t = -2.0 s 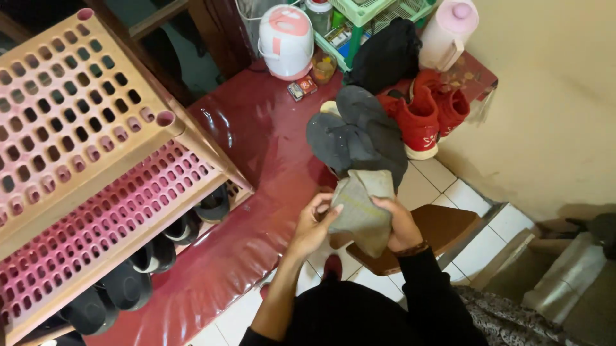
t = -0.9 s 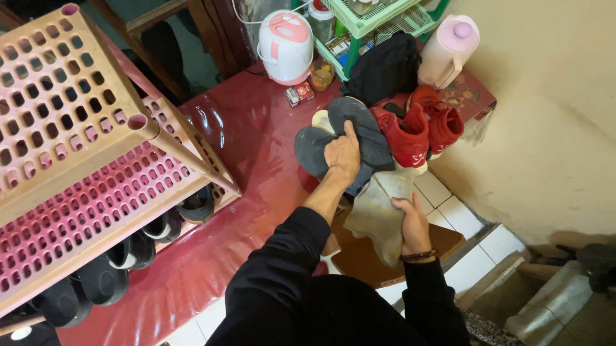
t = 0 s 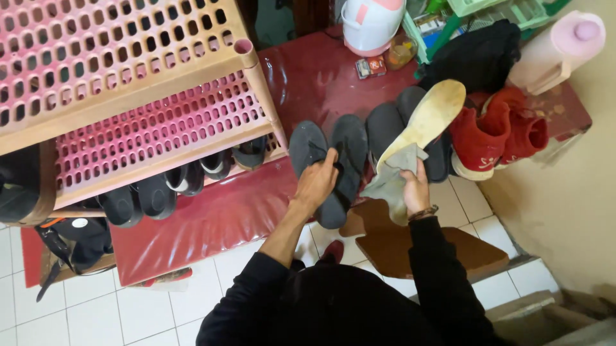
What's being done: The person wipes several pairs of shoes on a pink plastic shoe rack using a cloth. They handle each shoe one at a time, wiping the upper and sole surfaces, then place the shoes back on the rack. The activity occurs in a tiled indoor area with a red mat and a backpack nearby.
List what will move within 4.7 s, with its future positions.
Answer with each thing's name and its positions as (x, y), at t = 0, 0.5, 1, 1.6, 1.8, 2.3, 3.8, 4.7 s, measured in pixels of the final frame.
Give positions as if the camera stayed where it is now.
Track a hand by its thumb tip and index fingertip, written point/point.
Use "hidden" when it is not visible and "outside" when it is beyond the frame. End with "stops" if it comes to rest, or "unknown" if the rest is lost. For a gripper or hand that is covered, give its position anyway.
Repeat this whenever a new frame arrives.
grey-green cloth: (393, 181) (387, 178) (392, 159) (397, 164) (395, 174) (416, 178) (274, 210) (238, 207)
dark grey flip-flop: (312, 163) (303, 185) (298, 185) (297, 189) (291, 190) (276, 179) (273, 205) (267, 205)
dark grey flip-flop: (345, 168) (336, 188) (330, 188) stops
pale yellow insole: (424, 123) (412, 124) (401, 117) (411, 115) (403, 122) stops
left hand: (335, 169)/(334, 157) (322, 182)/(319, 171) (316, 189)/(315, 171) (304, 193)/(307, 177) (308, 202)/(300, 178) (272, 203)/(275, 184) (248, 241)/(252, 232) (234, 262)/(242, 235)
right hand: (403, 173)/(407, 153) (382, 161)/(402, 154) (371, 159)/(407, 141) (384, 154)/(415, 141) (391, 158)/(417, 149) (431, 165)/(445, 149) (266, 229)/(264, 211) (242, 227)/(243, 209)

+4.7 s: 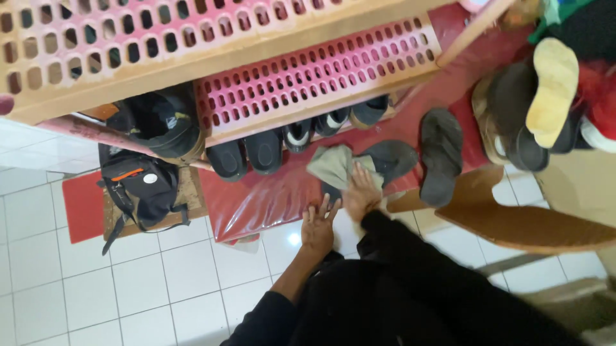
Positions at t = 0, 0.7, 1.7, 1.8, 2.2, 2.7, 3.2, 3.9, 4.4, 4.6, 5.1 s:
grey-green cloth: (342, 169) (346, 193) (376, 153) (376, 167) (425, 128) (385, 171) (417, 141) (462, 191) (460, 189) (469, 194) (424, 192)
dark grey flip-flop: (373, 169) (368, 168) (377, 166) (375, 164) (379, 164) (375, 163) (376, 162) (382, 164) (381, 153) stops
dark grey flip-flop: (440, 156) (440, 156) (440, 156) (440, 156) (440, 156) (440, 156) (440, 156) (440, 156) (440, 156) (440, 156) (424, 146)
left hand: (328, 227)/(337, 199) (331, 223)/(339, 201) (362, 191)/(366, 175) (361, 195)/(363, 186) (366, 196)/(365, 174) (361, 195)/(364, 182) (367, 191)/(366, 172) (396, 183)/(374, 175) (353, 134)/(342, 140) (394, 169)/(376, 172) (388, 166)/(378, 171)
right hand: (344, 191)/(347, 172) (363, 205)/(361, 193) (370, 176)/(373, 151) (381, 194)/(380, 170) (432, 138)/(447, 120) (374, 197)/(381, 180) (405, 152)/(414, 141) (488, 188)/(473, 181) (486, 187)/(472, 180) (496, 189)/(490, 185) (424, 184)/(432, 180)

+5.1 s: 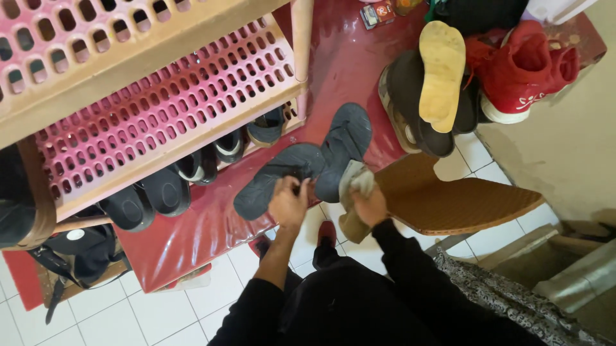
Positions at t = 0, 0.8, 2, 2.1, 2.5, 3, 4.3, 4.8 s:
grey-green cloth: (355, 195) (331, 160) (337, 157) (342, 167) (365, 136) (345, 138) (309, 171) (292, 178)
left hand: (307, 181)/(299, 187) (330, 215)/(328, 196) (328, 223)/(327, 203) (329, 222)/(328, 198) (339, 210)/(336, 187) (335, 216)/(337, 191) (281, 214)/(275, 200) (257, 230)/(254, 212)
right hand: (352, 189)/(362, 181) (326, 180)/(335, 160) (330, 177)/(342, 170) (341, 186)/(348, 179) (357, 142)/(367, 134) (340, 153)/(349, 143) (302, 180)/(310, 170) (285, 187)/(299, 177)

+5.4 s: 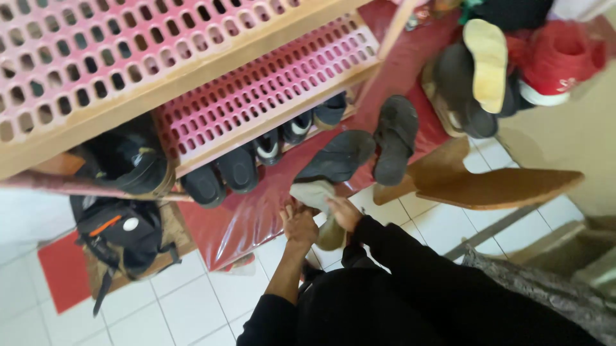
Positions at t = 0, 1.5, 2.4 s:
grey-green cloth: (321, 205) (399, 136) (399, 178)
dark grey flip-flop: (395, 139) (397, 141) (389, 161)
left hand: (312, 222)/(310, 206) (389, 194)/(382, 178) (350, 171)/(347, 169)
right hand: (332, 207)/(325, 198) (386, 131)/(394, 132) (388, 179)/(395, 162)

